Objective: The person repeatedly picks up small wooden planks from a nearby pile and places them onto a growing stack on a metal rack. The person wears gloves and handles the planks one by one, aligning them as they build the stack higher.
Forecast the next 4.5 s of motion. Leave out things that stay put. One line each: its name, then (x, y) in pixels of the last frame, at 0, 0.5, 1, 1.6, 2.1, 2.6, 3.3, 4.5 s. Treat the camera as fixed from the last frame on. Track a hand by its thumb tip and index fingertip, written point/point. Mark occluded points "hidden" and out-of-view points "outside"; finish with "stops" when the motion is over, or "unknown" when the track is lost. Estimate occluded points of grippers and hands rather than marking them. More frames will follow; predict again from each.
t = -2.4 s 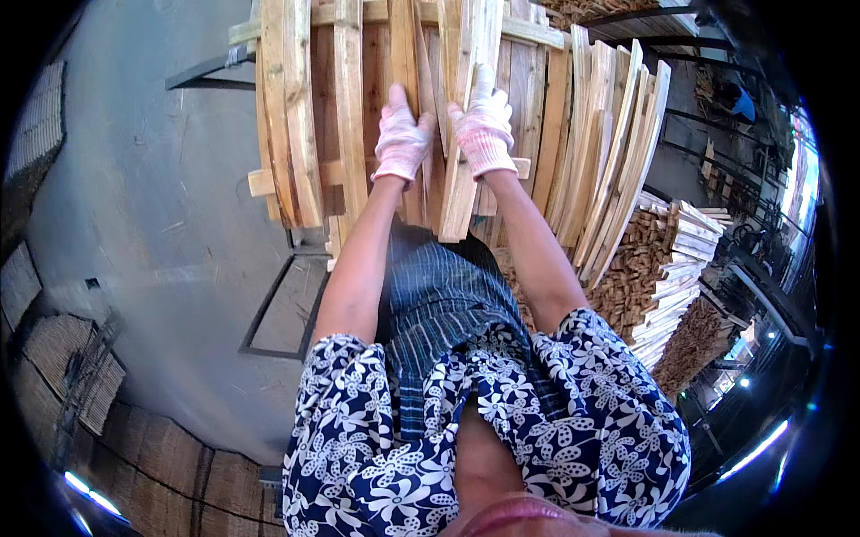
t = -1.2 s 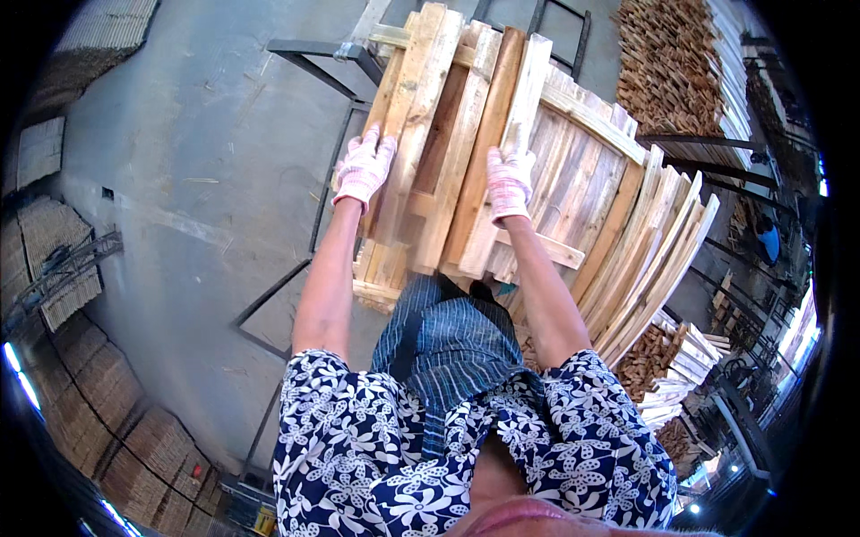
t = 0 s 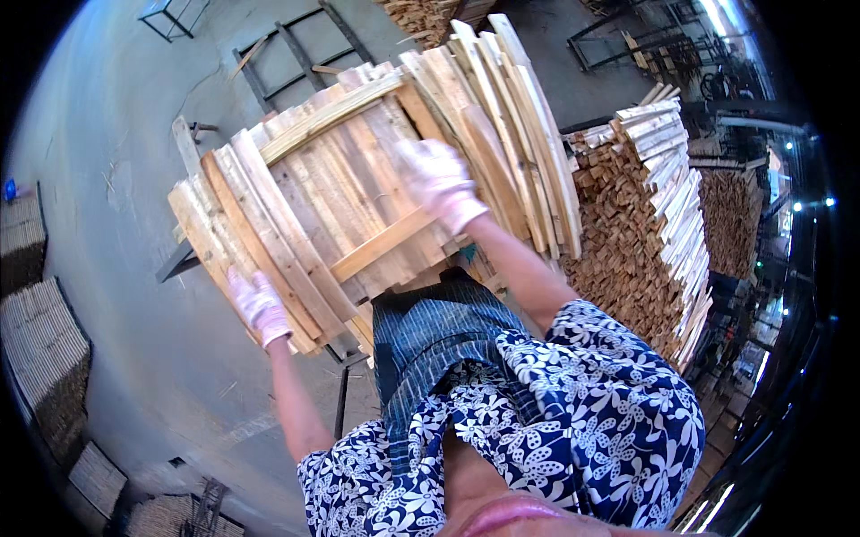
knotty tan wooden plank: (231, 262) (258, 252) stops
light tan wooden plank: hidden (487, 125) (477, 122) (350, 158) (318, 196) (351, 189) stops
grey-brown wooden plank: hidden (503, 179) (497, 178) (390, 211) (398, 198) (414, 199) (306, 213) (312, 213)
pair of tan wooden planks: hidden hidden hidden (520, 131) (516, 121) (540, 138) (401, 157) (402, 146)
left hand: (255, 271)/(231, 267) (517, 163)/(485, 165) (506, 163)/(474, 162) (385, 184)/(341, 189) (358, 229)/(327, 229) (429, 191)/(398, 176) (330, 215)/(291, 199) (317, 253)/(286, 242)
right hand: (409, 169)/(404, 150) (532, 147)/(547, 131) (516, 152)/(541, 128) (506, 158)/(529, 125) (521, 148)/(537, 126) (558, 164)/(553, 148) (407, 160)/(412, 140) (392, 150)/(409, 104)

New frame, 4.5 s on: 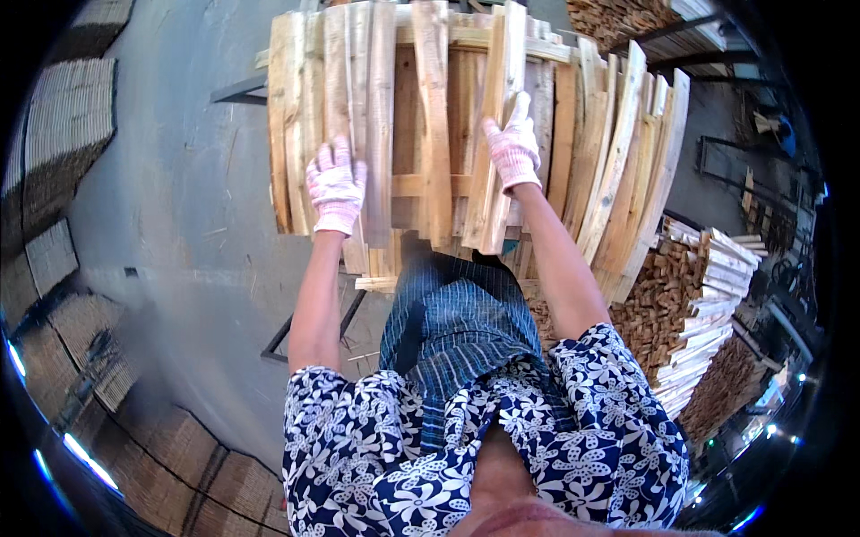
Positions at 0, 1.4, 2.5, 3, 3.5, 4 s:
pair of tan wooden planks: (499, 128) (434, 123) stops
long cream wooden plank: (614, 154) (620, 162) (335, 116) (440, 135) (453, 158) (453, 158)
yellowish wooden planks: hidden (638, 196) (569, 146) (531, 165) stops
whitish wooden plank: hidden hidden (602, 148) (602, 148) (601, 166) (588, 179)
left hand: (360, 162)/(339, 134) (595, 276)/(570, 250) (345, 226)/(324, 218) (414, 177)/(374, 158) (571, 261)/(564, 265) (582, 281)/(577, 269)
right hand: (486, 122)/(529, 96) (613, 206)/(638, 186) (545, 151)/(566, 107) (575, 149)/(587, 135) (620, 201)/(636, 186) (594, 220)/(617, 189)

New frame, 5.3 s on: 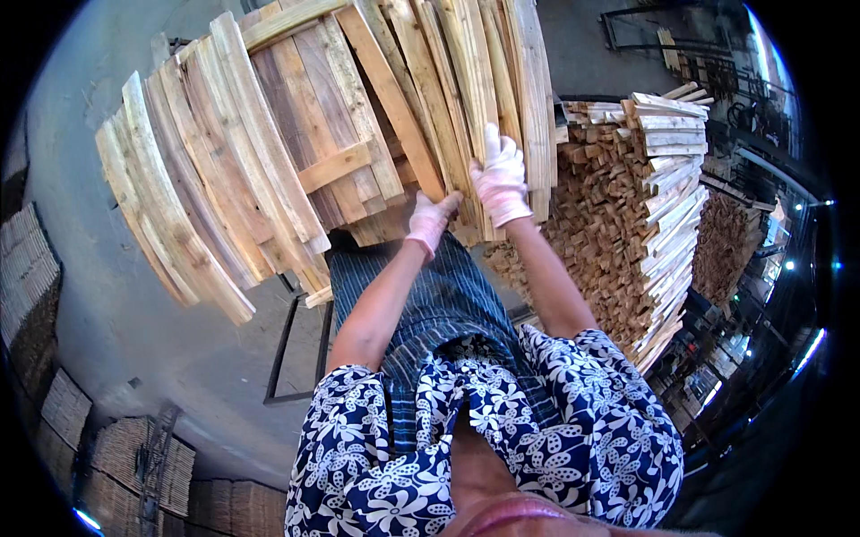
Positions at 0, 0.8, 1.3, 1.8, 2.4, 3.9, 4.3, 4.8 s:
bundle of tan wooden planks: (407, 107) (414, 102) (426, 128) (371, 126) (265, 153) (282, 158) (284, 132) (282, 137)
pale cream wooden planks: (473, 94) (461, 102) (462, 115) (396, 85) (333, 93) (351, 92) (334, 89) (334, 89)
flat golden wooden plank: hidden hidden hidden hidden hidden (269, 155) (399, 129) (393, 85)
left hand: (457, 195)/(442, 192) (463, 187)/(425, 186) (453, 175)/(419, 147) (406, 222)/(350, 170) (280, 217)/(280, 183) (333, 208)/(298, 195) (366, 173)/(315, 155) (310, 160)/(271, 141)
right hand: (477, 163)/(492, 124) (452, 153)/(481, 132) (453, 171)/(454, 149) (409, 198)/(425, 145) (328, 119)/(354, 85) (363, 103)/(371, 66) (389, 109)/(412, 74) (374, 73)/(393, 47)

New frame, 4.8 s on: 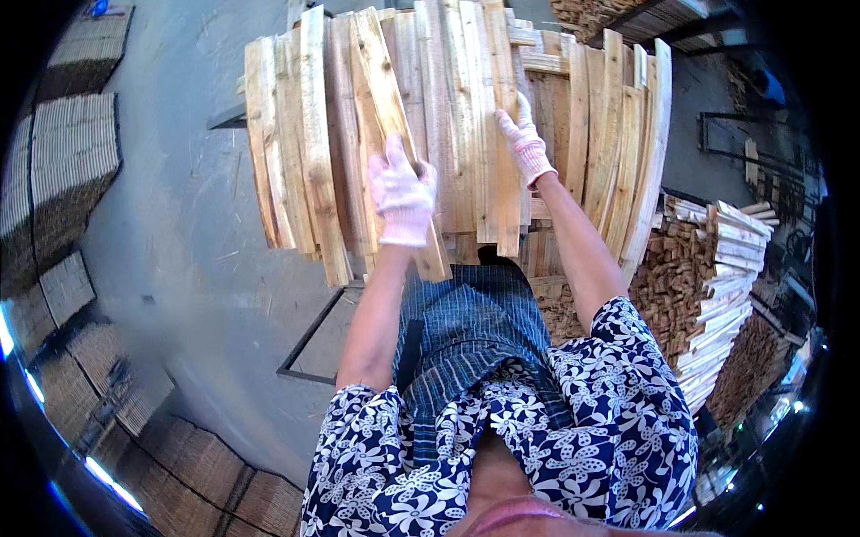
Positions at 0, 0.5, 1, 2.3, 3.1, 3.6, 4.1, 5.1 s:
bundle of tan wooden planks: (399, 141) (404, 151) (541, 150) (539, 137) stops
flat golden wooden plank: (505, 128) (490, 123) (468, 118) (468, 118) (468, 118) (468, 118) (468, 118) hidden
thin pale yellow planks: hidden hidden hidden (575, 128) (583, 149) (528, 131) (534, 148) (504, 130)
bunch of narrow wooden planks: hidden hidden (640, 151) (650, 186) (650, 158) (646, 166) (675, 218) (666, 179)
left hand: (417, 171)/(387, 141) (423, 188)/(394, 163) (550, 189)/(524, 144) (425, 174)/(404, 139) (614, 206)/(608, 164) (548, 164)/(535, 127) (555, 200)/(554, 186) (481, 288)/(474, 258)
right hand: (490, 112)/(511, 92) (476, 99)/(498, 85) (554, 115)/(539, 106) (630, 165)/(644, 147) (629, 179)/(642, 164) (622, 165)/(627, 156) (656, 205)/(663, 187) (646, 189)/(663, 167)

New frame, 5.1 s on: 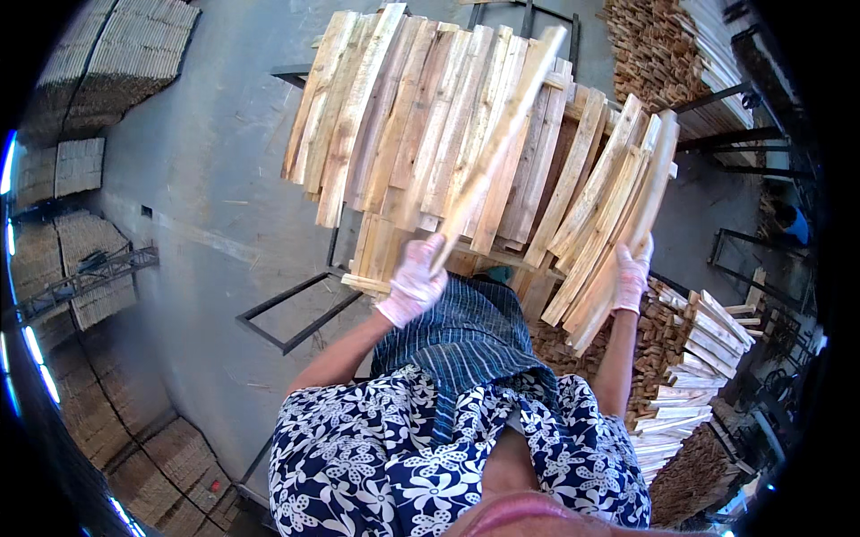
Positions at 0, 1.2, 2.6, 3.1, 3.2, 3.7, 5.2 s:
thin pale yellow planks: (497, 145) (489, 152) (420, 96) (401, 113) (412, 104) (415, 107) (404, 259)
bunch of narrow wooden planks: (634, 228) (617, 184) (520, 115) (517, 125) (524, 120) (525, 109) (430, 3)
left hand: (436, 269)/(436, 237) (471, 256)/(465, 219) (435, 106)/(408, 74) (416, 114)/(390, 88) (433, 119)/(404, 90) (430, 99)/(397, 85) (412, 266)/(427, 260)
right hand: (617, 240)/(643, 228) (590, 182)/(611, 174) (534, 177)/(563, 139) (528, 178)/(554, 143) (536, 175)/(562, 143) (524, 166)/(557, 133) (504, 30)/outside

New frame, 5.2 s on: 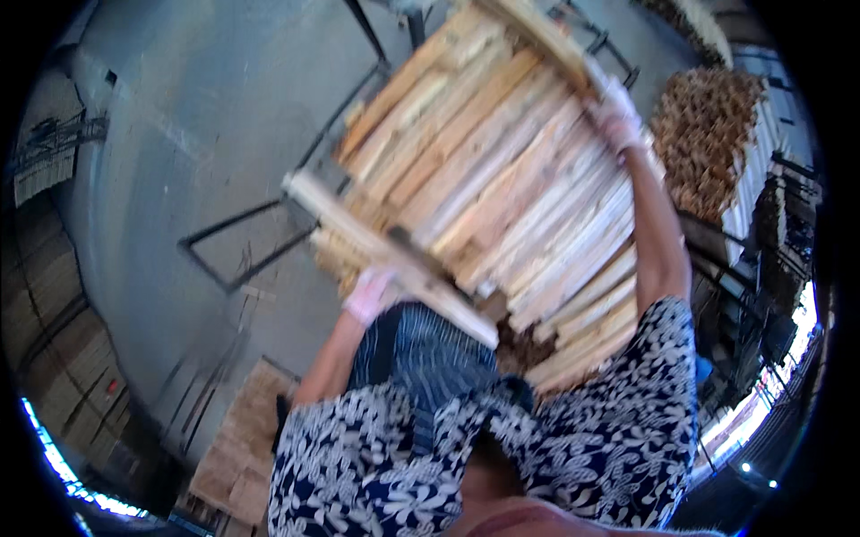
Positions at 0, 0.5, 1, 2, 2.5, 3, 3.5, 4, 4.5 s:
thin pale yellow planks: (390, 258) (402, 269) (417, 258) (402, 242) (444, 181) (474, 158) (457, 120) stops
bunch of narrow wooden planks: (571, 64) (565, 193) (558, 218) (457, 227) (565, 276) (612, 312) stops
narrow beige wooden plank: (564, 47) (632, 128) stops
pale yellow wooden planks: hidden hidden hidden (615, 287) (615, 287) (615, 287) (593, 232) (582, 246) (599, 261)
orange-tan wooden planks: hidden hidden hidden hidden (620, 344) (597, 322) (594, 296) (605, 304) (618, 278)
left hand: (394, 266)/(406, 262) (410, 257)/(418, 254) (415, 234)/(427, 235) (401, 230)/(410, 225) (437, 170)/(429, 168) (482, 131)/(458, 96) (562, 236)/(559, 192) (571, 249)/(546, 202) (568, 253)/(559, 220)
right hand: (587, 99)/(586, 59) (546, 194)/(556, 160) (538, 205)/(550, 181) (477, 231)/(464, 201) (475, 225)/(468, 200) (591, 300)/(612, 302) (588, 271)/(612, 279) (599, 273)/(624, 283) (585, 259)/(614, 266)

